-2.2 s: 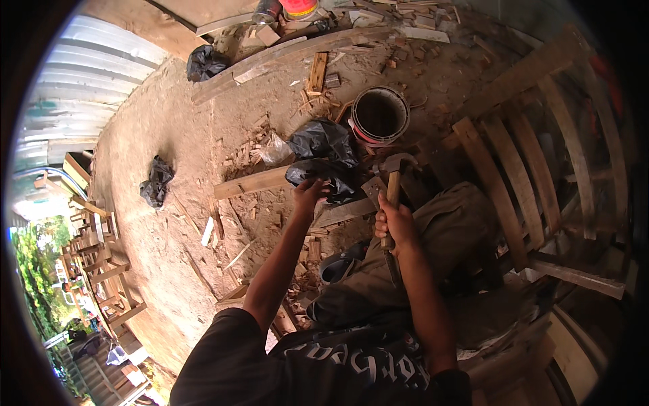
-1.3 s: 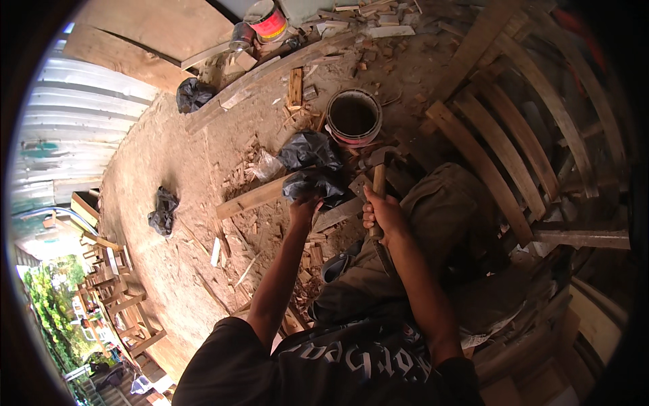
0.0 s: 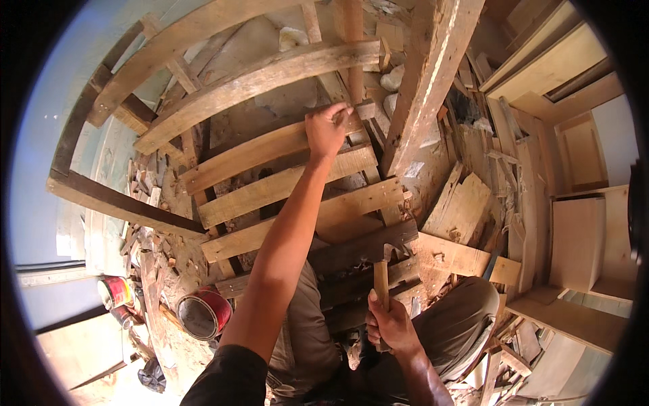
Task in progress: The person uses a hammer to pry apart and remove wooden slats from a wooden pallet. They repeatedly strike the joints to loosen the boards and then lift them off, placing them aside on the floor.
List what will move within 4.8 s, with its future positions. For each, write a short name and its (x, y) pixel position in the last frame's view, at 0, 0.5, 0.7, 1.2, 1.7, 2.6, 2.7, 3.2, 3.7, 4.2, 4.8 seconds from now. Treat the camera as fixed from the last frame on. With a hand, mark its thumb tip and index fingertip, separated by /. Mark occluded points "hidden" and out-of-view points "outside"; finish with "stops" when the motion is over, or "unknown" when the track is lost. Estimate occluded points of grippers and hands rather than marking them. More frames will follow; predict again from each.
claw hammer with wooden handle: (381, 277) (379, 274) (377, 274) (385, 245) (374, 146) (371, 129) (371, 124) (408, 85) (406, 92) (429, 108) (385, 144)
left hand: (350, 109)/(345, 104) (348, 111)/(345, 106) (348, 112)/(345, 107) (350, 115)/(348, 112) (354, 116)/(351, 113) (348, 117)/(349, 111) (332, 111)/(331, 105) (303, 109)/(295, 128) (304, 108)/(295, 127) (301, 111)/(295, 128) (307, 108)/(302, 120)
right hand: (373, 293)/(375, 311) (369, 290)/(371, 308) (367, 290)/(370, 308) (372, 269)/(377, 284) (363, 171)/(373, 185) (362, 144)/(376, 160) (364, 141)/(377, 159) (387, 115)/(380, 141) (389, 119)/(379, 145) (389, 146)/(367, 148) (349, 159)/(358, 154)

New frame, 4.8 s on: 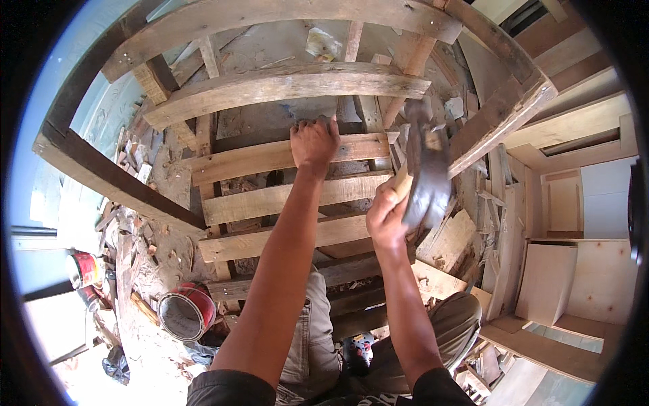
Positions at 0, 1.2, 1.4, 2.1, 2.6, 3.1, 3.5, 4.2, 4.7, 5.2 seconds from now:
claw hammer with wooden handle: (414, 179) (426, 186) (404, 170) (248, 354) (254, 355) (249, 359) (247, 360) (236, 343) (272, 317) (272, 315)
left hand: (334, 120)/(322, 131) (329, 122)/(321, 133) (332, 116)/(328, 120) (232, 377)/(246, 375) (245, 341)/(244, 341) (251, 333)/(251, 336) (258, 330)/(255, 332) (236, 365)/(227, 356) (195, 212)/(188, 205) (207, 198)/(203, 189)
right hand: (379, 186)/(385, 181) (396, 185)/(388, 198) (388, 180)/(388, 196) (255, 357)/(273, 366) (258, 366)/(272, 367) (254, 372)/(269, 370) (250, 371)/(266, 371) (231, 361)/(244, 366) (256, 339)/(264, 348) (255, 339)/(264, 349)

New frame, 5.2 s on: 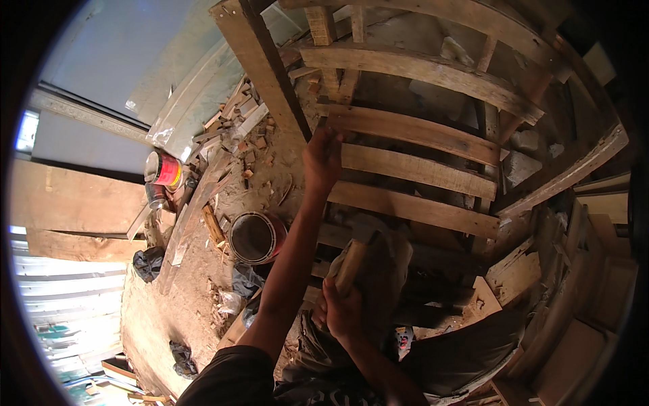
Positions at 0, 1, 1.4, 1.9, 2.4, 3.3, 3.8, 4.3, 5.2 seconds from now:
claw hammer with wooden handle: (352, 262) (347, 262) (374, 232) (354, 129) (349, 128) (357, 130) (355, 133) (375, 117) (373, 75)
left hand: (334, 139)/(332, 130) (329, 121)/(330, 118) (334, 127)/(332, 119) (342, 133)/(339, 119) (342, 134)/(338, 118) (265, 97)/(290, 107) stops
right hand: (325, 277)/(325, 292) (322, 280)/(320, 289) (354, 257)/(352, 280) (349, 148)/(367, 167) (345, 149)/(365, 162) (351, 146)/(365, 158) (353, 148)/(366, 158) (374, 134)/(371, 157) (361, 110)/(355, 134)

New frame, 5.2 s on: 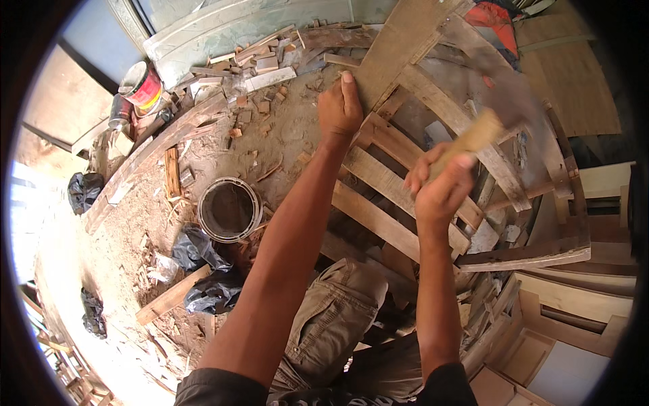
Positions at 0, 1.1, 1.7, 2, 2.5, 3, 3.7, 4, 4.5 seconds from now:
claw hammer with wooden handle: (477, 137) (460, 141) (393, 156) (399, 147) (448, 293) (423, 320) hidden hidden hidden
slatted wooden chair frame: (424, 178) (424, 178) (424, 178) (424, 178) (424, 178) (424, 178) (416, 187) (412, 194) (404, 201)
left hand: (348, 74)/(353, 93) (355, 79)/(360, 95) (351, 83)/(357, 101) (353, 78)/(356, 99) (330, 75)/(341, 86) (321, 153)/(317, 134) (306, 217)/(298, 198) (308, 227)/(298, 204) (316, 273)/(315, 255)
right hand: (456, 158)/(421, 165) (428, 158)/(409, 175) (388, 166)/(390, 179) (399, 161)/(396, 185) (440, 299)/(448, 304) (409, 331)/(416, 335) (405, 310)/(423, 309) (403, 314)/(419, 314) (367, 319)/(393, 308)

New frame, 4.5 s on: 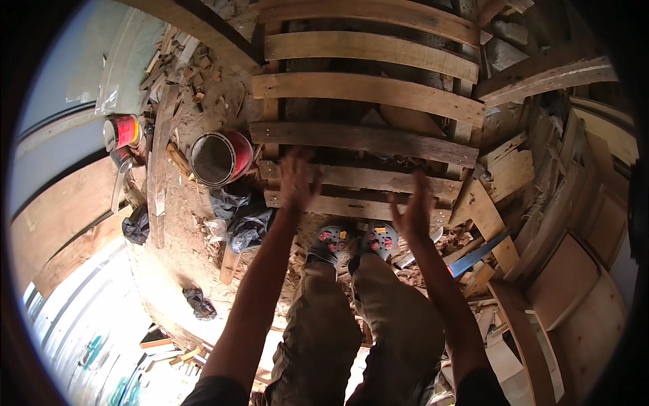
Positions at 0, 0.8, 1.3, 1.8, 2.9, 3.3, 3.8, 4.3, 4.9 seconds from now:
slatted wooden chair frame: (370, 51) (358, 40) outside hidden hidden hidden hidden hidden hidden
left hand: (317, 167)/(307, 151) (284, 217)/(288, 205) (167, 282)/(208, 253) unknown
right hand: (397, 194)/(419, 173) (363, 212)/(372, 172) (398, 277)/(429, 175) unknown

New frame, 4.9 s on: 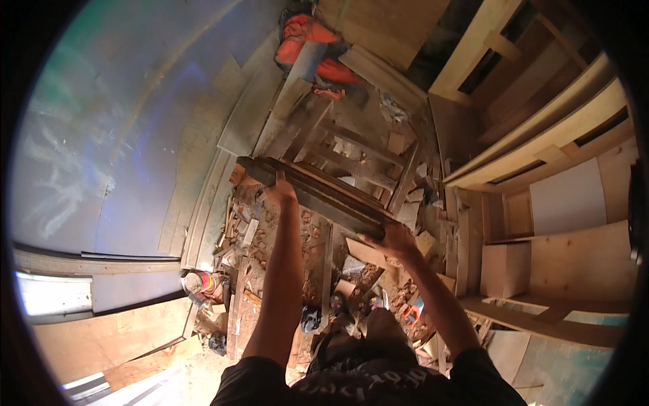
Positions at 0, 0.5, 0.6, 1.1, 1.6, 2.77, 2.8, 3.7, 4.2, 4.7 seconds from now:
slatted wooden chair frame: (340, 183) (336, 180) (340, 177) (341, 180) (341, 200) (323, 214) (326, 212) (369, 114) (349, 105) (342, 117)
left hand: (279, 168)/(269, 175) (278, 171)/(270, 178) (277, 171)/(270, 177) (275, 166)/(265, 183) (292, 231)/(273, 236) (273, 300)/(276, 307) (275, 300)/(276, 307) (323, 33)/(308, 32) (332, 33)/(322, 24) (314, 108)/(291, 107)
right hand: (361, 240)/(379, 223) (361, 242)/(382, 230) (362, 241)/(381, 227) (361, 232)/(380, 232) (355, 266)/(359, 263) (371, 170)/(376, 162) (373, 172)/(378, 163) (398, 196)/(402, 204) (378, 171)/(377, 184) (371, 167)/(372, 178)

